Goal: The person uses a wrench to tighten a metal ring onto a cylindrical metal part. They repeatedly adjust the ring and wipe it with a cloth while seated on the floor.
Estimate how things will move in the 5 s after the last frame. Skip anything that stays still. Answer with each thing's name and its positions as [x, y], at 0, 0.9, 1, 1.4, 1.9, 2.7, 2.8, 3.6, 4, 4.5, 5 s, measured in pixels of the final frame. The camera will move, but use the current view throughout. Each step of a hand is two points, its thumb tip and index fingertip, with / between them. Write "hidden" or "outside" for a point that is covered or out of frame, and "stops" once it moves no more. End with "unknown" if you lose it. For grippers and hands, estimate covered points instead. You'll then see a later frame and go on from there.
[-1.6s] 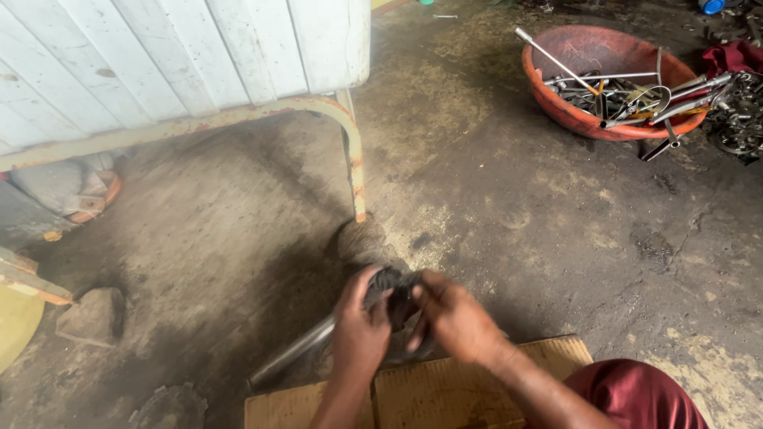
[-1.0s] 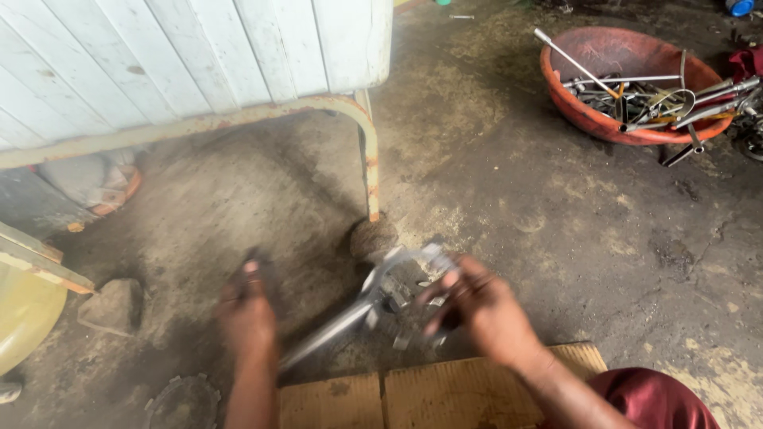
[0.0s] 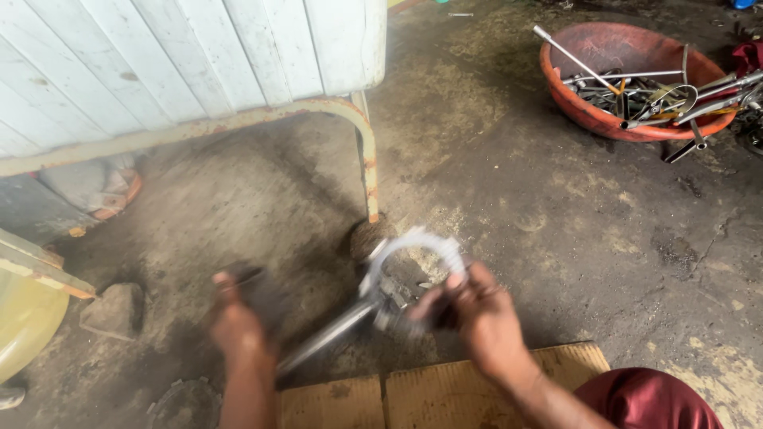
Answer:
toothed metal ring: [416, 276] [410, 252] [401, 270] [399, 271] [389, 279] [385, 265] [404, 251] [453, 235] [391, 280] [372, 291] [358, 293]
dark cloth rag: [253, 292] [378, 279] [389, 285] [247, 272] [359, 287] [350, 277] [289, 274] [419, 394] [458, 411] stops
open-ended steel wrench: [492, 334] [492, 334] [492, 334] [492, 334] [492, 334] [492, 334] [492, 334] [492, 334] [492, 334] [492, 334] [455, 314]
left hand: [237, 270]/[267, 295] [338, 264]/[335, 260] [375, 276]/[364, 265] [257, 270]/[279, 292] [328, 271]/[339, 280] [318, 259]/[338, 283] [277, 264]/[313, 287] [405, 372]/[394, 357] [364, 292]/[365, 281] [397, 334]/[342, 254] [386, 325]/[331, 266]
right hand: [447, 281]/[426, 269] [436, 279]/[422, 280] [416, 290]/[405, 288] [425, 296]/[408, 296] [393, 317]/[381, 315] [410, 294]/[406, 309] [419, 287]/[409, 294] [452, 264]/[441, 274] [411, 291]/[409, 300] [406, 313]/[403, 307] [473, 323]/[483, 314]

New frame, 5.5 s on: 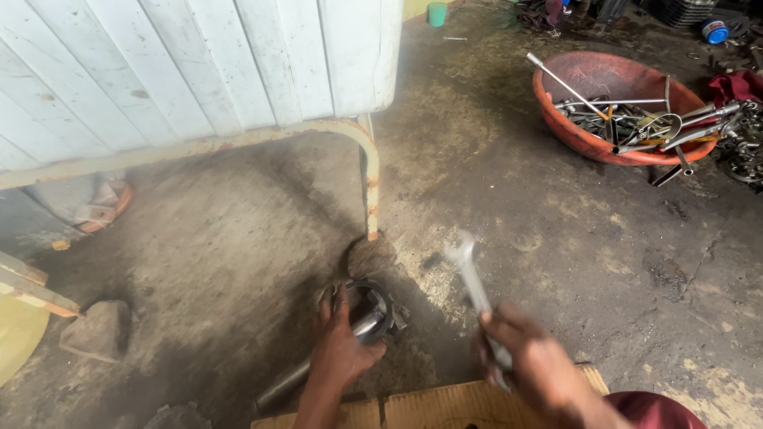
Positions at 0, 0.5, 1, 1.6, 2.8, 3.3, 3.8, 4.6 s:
open-ended steel wrench: [480, 304] [428, 327] [424, 314] [412, 331] [400, 330] [397, 325] [409, 313] [416, 316]
left hand: [382, 348]/[335, 285] [384, 338]/[333, 282] [386, 333]/[332, 287] [393, 341]/[333, 286] [387, 333]/[337, 287] stops
right hand: [480, 335]/[472, 330] [449, 344]/[447, 339] [452, 336]/[449, 339] [446, 340]/[445, 342] [444, 337]/[440, 341] [443, 337]/[440, 349] [446, 331]/[443, 342] [444, 332]/[447, 340]

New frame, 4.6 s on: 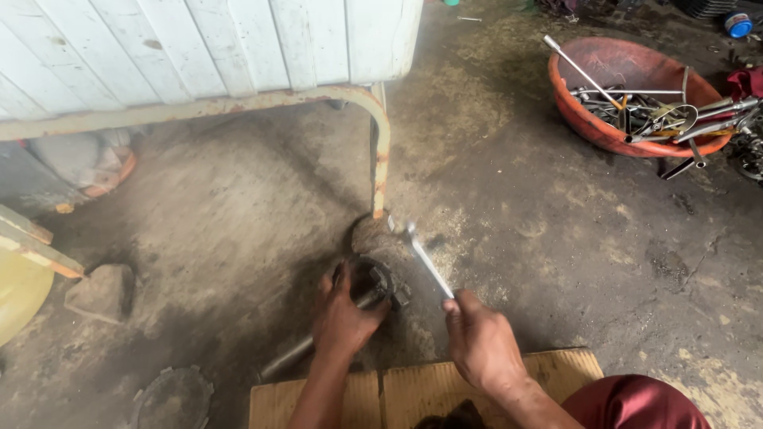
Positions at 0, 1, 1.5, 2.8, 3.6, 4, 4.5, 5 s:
open-ended steel wrench: [436, 276] [427, 302] [432, 291] [423, 282] [420, 299] [419, 295] [448, 262] [419, 302]
right hand: [448, 309]/[450, 318] [446, 309]/[449, 316] [449, 307]/[450, 313] [445, 308]/[452, 312] [441, 306]/[442, 302] [440, 311]/[438, 292] [450, 298]/[449, 279] [439, 314]/[441, 300]

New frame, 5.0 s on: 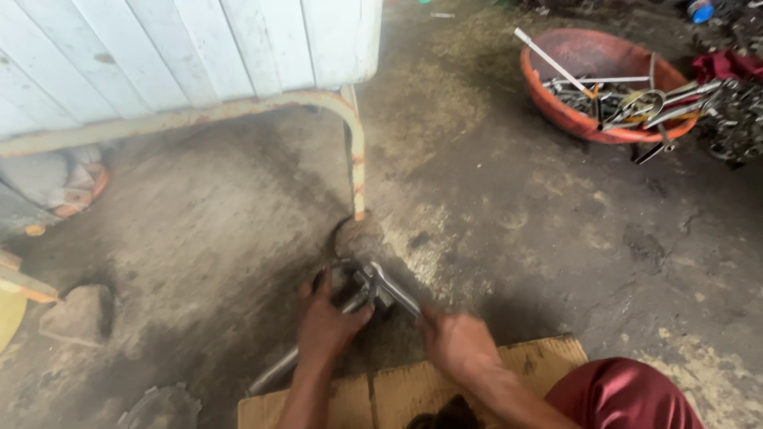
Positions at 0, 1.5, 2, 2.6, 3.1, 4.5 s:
open-ended steel wrench: [407, 302] [408, 302] [418, 262] [415, 288] [421, 263] [411, 295]
right hand: [427, 312]/[428, 297] [431, 303]/[427, 293] [432, 300]/[428, 279] [438, 306]/[432, 289] [438, 298]/[431, 281] [431, 310]/[429, 287]

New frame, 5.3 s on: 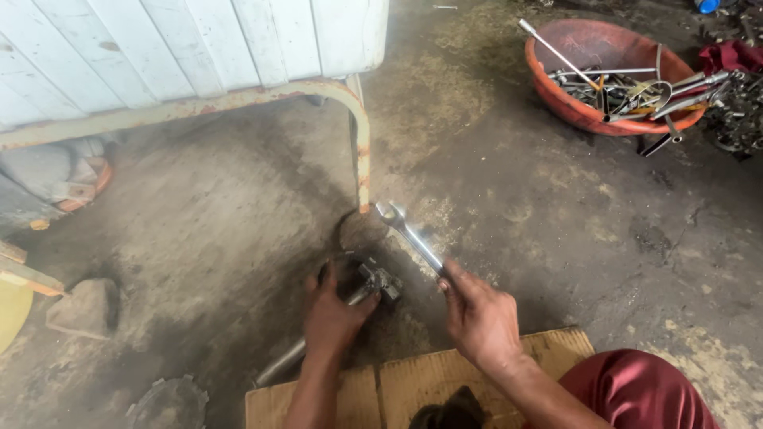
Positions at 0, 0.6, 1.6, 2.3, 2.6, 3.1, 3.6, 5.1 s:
open-ended steel wrench: [426, 253] [417, 266] [411, 273] [421, 282] [421, 286] [420, 281] [419, 282] [413, 262]
left hand: [375, 300]/[326, 261] [377, 297]/[330, 261] [373, 302]/[324, 263] [382, 298]/[323, 262] [384, 312]/[335, 262] [389, 310]/[339, 266] [379, 307]/[322, 260] [377, 306]/[324, 259]
right hand: [441, 292]/[436, 279] [436, 298]/[430, 277] [440, 294]/[431, 278] [436, 303]/[436, 284] [436, 306]/[433, 289] [444, 302]/[439, 287] [444, 301]/[439, 286] [433, 296]/[427, 273]

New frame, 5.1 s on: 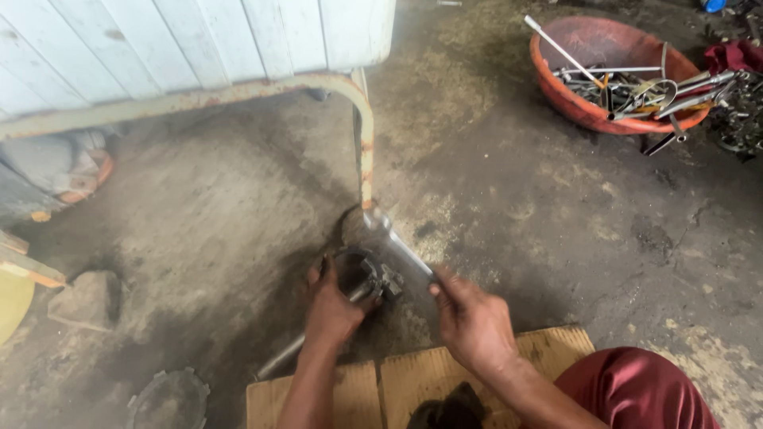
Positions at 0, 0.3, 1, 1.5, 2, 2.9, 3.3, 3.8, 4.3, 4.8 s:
open-ended steel wrench: [415, 260] [414, 276] [411, 279] [426, 260] [406, 295] [428, 250] [417, 261] [400, 293] [424, 275] [411, 282]
right hand: [435, 293]/[429, 271] [435, 304]/[430, 281] [432, 307]/[428, 284] [439, 307]/[432, 280] [430, 309]/[419, 274] [434, 294]/[433, 253] [431, 301]/[424, 263] [425, 311]/[418, 273] [442, 300]/[436, 270] [434, 302]/[426, 276]

